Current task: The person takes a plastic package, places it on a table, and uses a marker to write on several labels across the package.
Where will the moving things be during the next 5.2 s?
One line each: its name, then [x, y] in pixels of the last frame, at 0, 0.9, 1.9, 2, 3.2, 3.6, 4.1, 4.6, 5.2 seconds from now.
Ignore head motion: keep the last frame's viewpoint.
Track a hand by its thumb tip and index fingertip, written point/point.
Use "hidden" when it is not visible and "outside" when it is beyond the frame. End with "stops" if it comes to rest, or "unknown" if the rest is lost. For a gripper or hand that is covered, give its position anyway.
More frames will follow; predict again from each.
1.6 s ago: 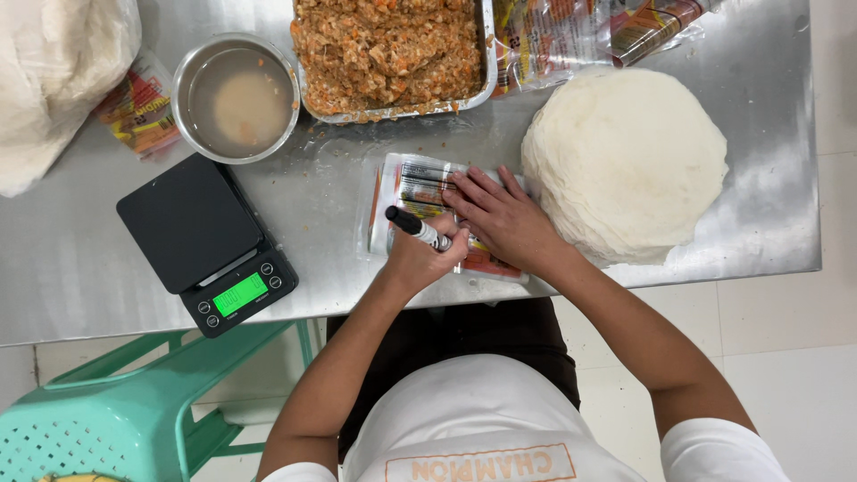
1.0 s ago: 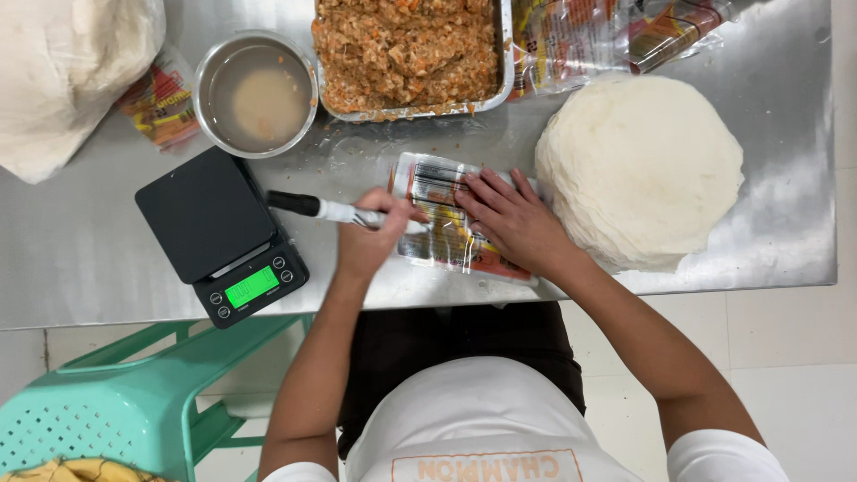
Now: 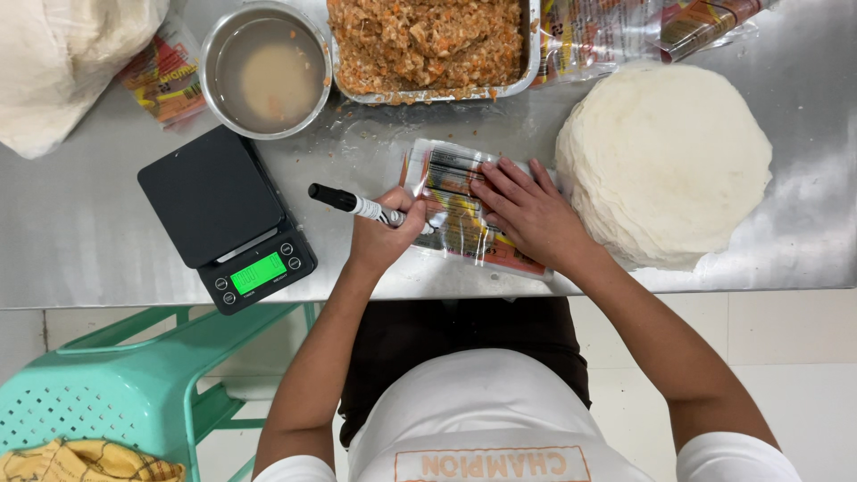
black and white marker: [368, 209] [380, 223] [389, 229] [421, 246] [453, 218] [456, 220] [364, 202] [381, 204] [379, 202]
bunch of printed plastic packages: [471, 209] [471, 209] [486, 205] [484, 192] [480, 176] stops
left hand: [429, 200]/[418, 220] [437, 218]/[424, 234] [463, 232]/[448, 243] [490, 245]/[472, 255] [497, 228]/[478, 234] [503, 228]/[486, 233] [424, 197]/[416, 214] stops
right hand: [484, 218]/[470, 186] [484, 216]/[471, 185] [521, 234]/[516, 223] [521, 214]/[519, 207] [537, 180]/[539, 179] [538, 179]/[539, 179] [542, 180]/[545, 179] stops

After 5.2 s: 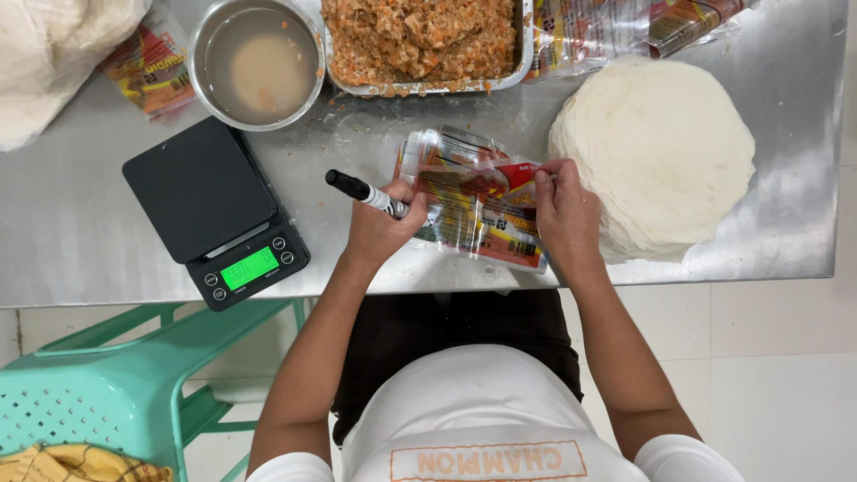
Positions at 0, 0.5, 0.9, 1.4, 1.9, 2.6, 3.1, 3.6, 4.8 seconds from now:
black and white marker: [375, 197] [380, 210] [298, 237] [445, 217] [452, 215] [453, 214] [358, 193] [375, 197] [364, 201]
bunch of printed plastic packages: [475, 169] [477, 176] [483, 190] [485, 163] [484, 158] [484, 157] [481, 160] [478, 159] [479, 178]
left hand: [423, 196]/[411, 213] [430, 207]/[420, 223] [396, 222]/[390, 239] [496, 225]/[481, 234] [493, 221]/[474, 230] [497, 222]/[482, 227] [417, 189]/[408, 206] [424, 191]/[413, 208] [422, 208]/[411, 219]
right hand: [541, 173]/[542, 172] [536, 204]/[531, 204] [513, 249]/[516, 240] [532, 185]/[533, 185] [539, 175]/[540, 176] [540, 174]/[540, 177] [539, 174]/[543, 175] [541, 174]/[544, 176] [528, 220]/[524, 222]

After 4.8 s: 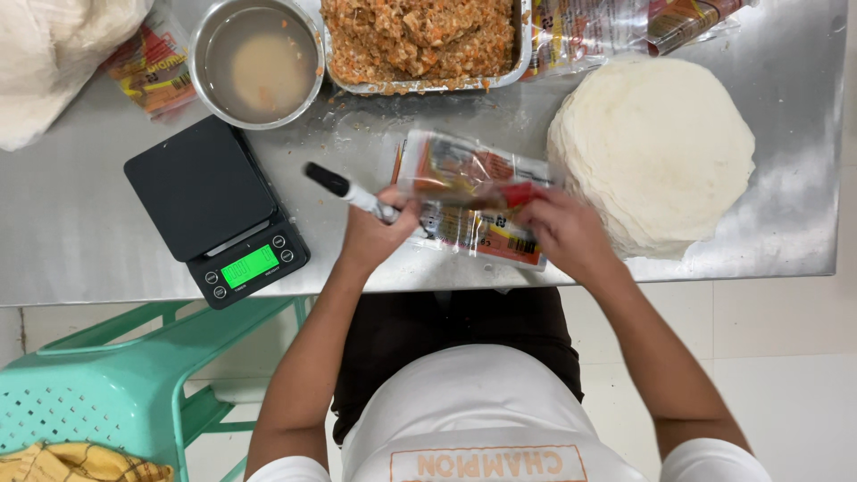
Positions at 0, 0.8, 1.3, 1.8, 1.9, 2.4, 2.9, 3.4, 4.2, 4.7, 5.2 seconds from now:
black and white marker: [362, 199] [438, 229] [432, 246] [399, 246] [380, 230] [386, 218] [441, 201] [448, 209] [446, 202] [362, 190] [366, 190]
bunch of printed plastic packages: [475, 175] [480, 160] [503, 123] outside outside outside [610, 21] stops
left hand: [419, 206]/[408, 217] [498, 231]/[484, 242] [487, 251]/[468, 265] [468, 240]/[455, 253] [453, 225]/[444, 236] [456, 186]/[452, 169] [491, 208]/[475, 221] [493, 211]/[473, 225] [488, 214]/[475, 219] [416, 185]/[406, 202] [418, 186]/[409, 204]
right hand: [526, 218]/[521, 219] [528, 190]/[531, 187] [588, 142]/[593, 136] [607, 12]/outside [557, 64]/[579, 38] [569, 66]/[576, 33] [494, 222]/[479, 197] stops

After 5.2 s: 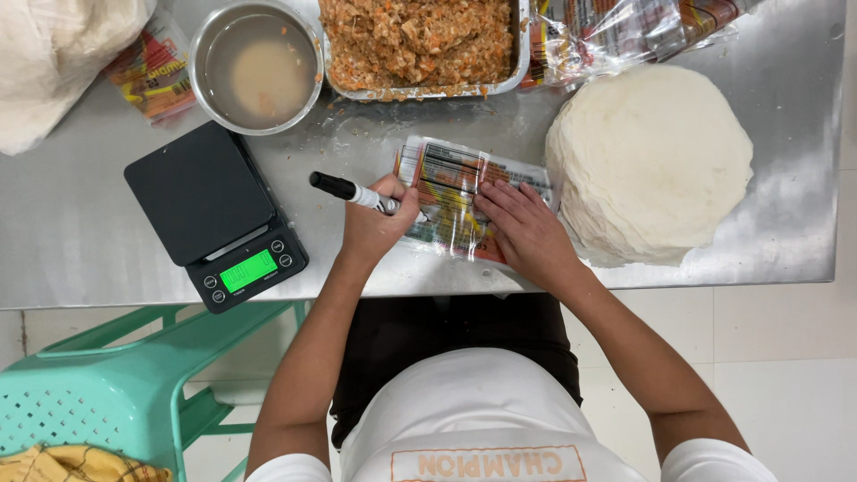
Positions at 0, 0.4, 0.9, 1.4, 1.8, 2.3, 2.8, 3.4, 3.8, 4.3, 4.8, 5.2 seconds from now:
black and white marker: [363, 195] [363, 201] [360, 204] [353, 221] [436, 209] [439, 208] [441, 211] [351, 193] [365, 196] [364, 195] [366, 204] [354, 216]
bunch of printed plastic packages: [474, 201] [474, 201] [474, 201] [476, 200] [474, 181] [473, 178] [474, 177] [470, 178] [471, 177] [471, 176] [472, 178] [475, 186]
left hand: [414, 192]/[405, 209] [415, 196]/[404, 213] [417, 207]/[405, 221] [431, 221]/[418, 233] [484, 217]/[469, 223] [482, 219]/[468, 225] [488, 217]/[475, 222] [409, 188]/[400, 205] [415, 189]/[407, 205] [414, 193]/[404, 209] [417, 205]/[405, 220] [425, 216]/[413, 230]
right hand: [489, 222]/[472, 200] [490, 222]/[472, 199] [510, 238]/[496, 216] [510, 236]/[508, 227] [533, 189]/[532, 187] [538, 187]/[535, 183] [538, 188]/[536, 185] [538, 188]/[536, 183] [538, 188]/[537, 183] [538, 188]/[536, 185] [537, 203]/[534, 198] [515, 252]/[513, 242]

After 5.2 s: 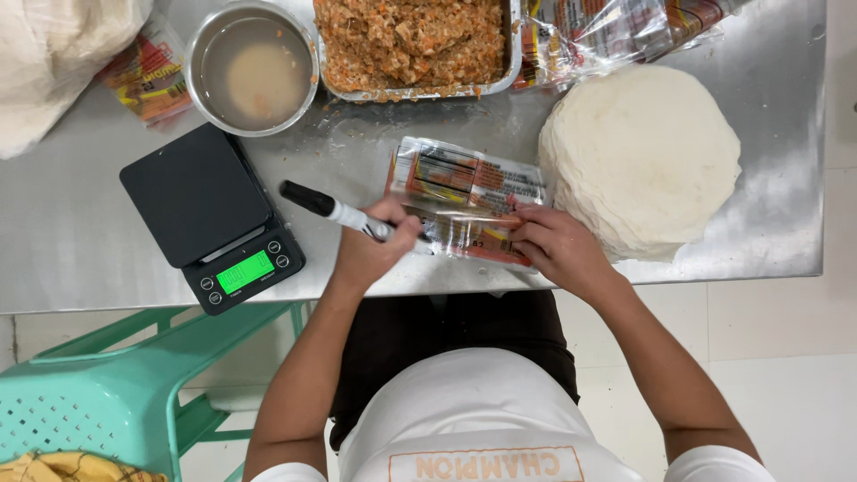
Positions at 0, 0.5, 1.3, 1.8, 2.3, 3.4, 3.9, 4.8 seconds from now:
black and white marker: [351, 217] [393, 241] [411, 211] [412, 211] [328, 192] [331, 194] [331, 197] [416, 218]
bunch of printed plastic packages: [470, 186] [466, 181] [468, 170] [469, 170] [470, 171] [471, 167] [470, 175] [465, 163]
left hand: [421, 216]/[410, 230] [464, 242]/[449, 253] [457, 218]/[445, 228] [459, 216]/[449, 225] [395, 186]/[388, 202] [385, 193]/[377, 210] [387, 198]/[379, 214] [472, 223]/[459, 232]
right hand: [510, 251]/[509, 241] [517, 217]/[515, 210] [537, 198]/[539, 190] [535, 199]/[543, 194] [536, 198]/[543, 194] [536, 199]/[544, 195] [529, 220]/[520, 218] [534, 198]/[533, 192]

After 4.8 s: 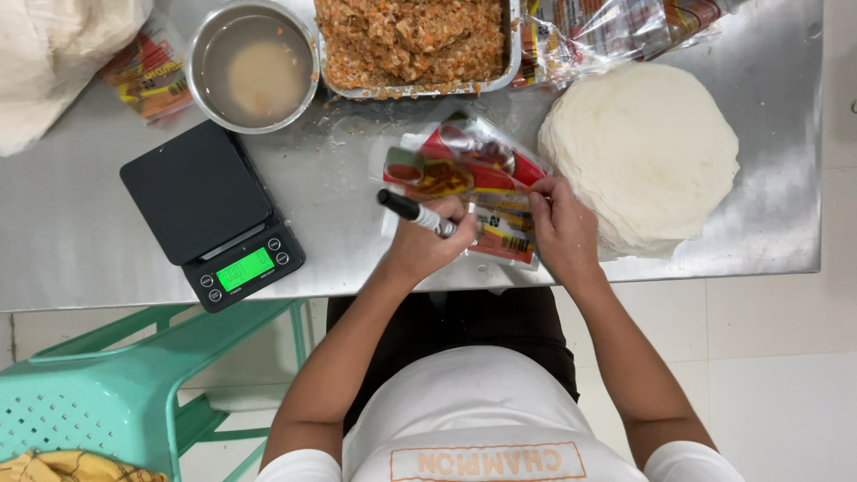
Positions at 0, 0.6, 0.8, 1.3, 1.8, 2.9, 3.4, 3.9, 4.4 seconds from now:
black and white marker: [418, 214] [436, 206] [436, 203] [437, 204] [352, 190] [365, 204] [383, 229] [434, 206] [433, 200]
left hand: [474, 218]/[460, 228] [482, 212]/[465, 221] [480, 214]/[464, 221] [480, 213]/[469, 220] [409, 186]/[401, 202] [416, 205]/[406, 219] [445, 230]/[433, 239] [478, 213]/[462, 222] [476, 213]/[462, 219]
right hand: [535, 195]/[533, 188] [538, 191]/[539, 188] [538, 192]/[538, 188] [538, 192]/[538, 188] [538, 192]/[539, 186] [528, 218]/[517, 218] [516, 228]/[514, 222] [540, 199]/[540, 189] [541, 199]/[540, 189]

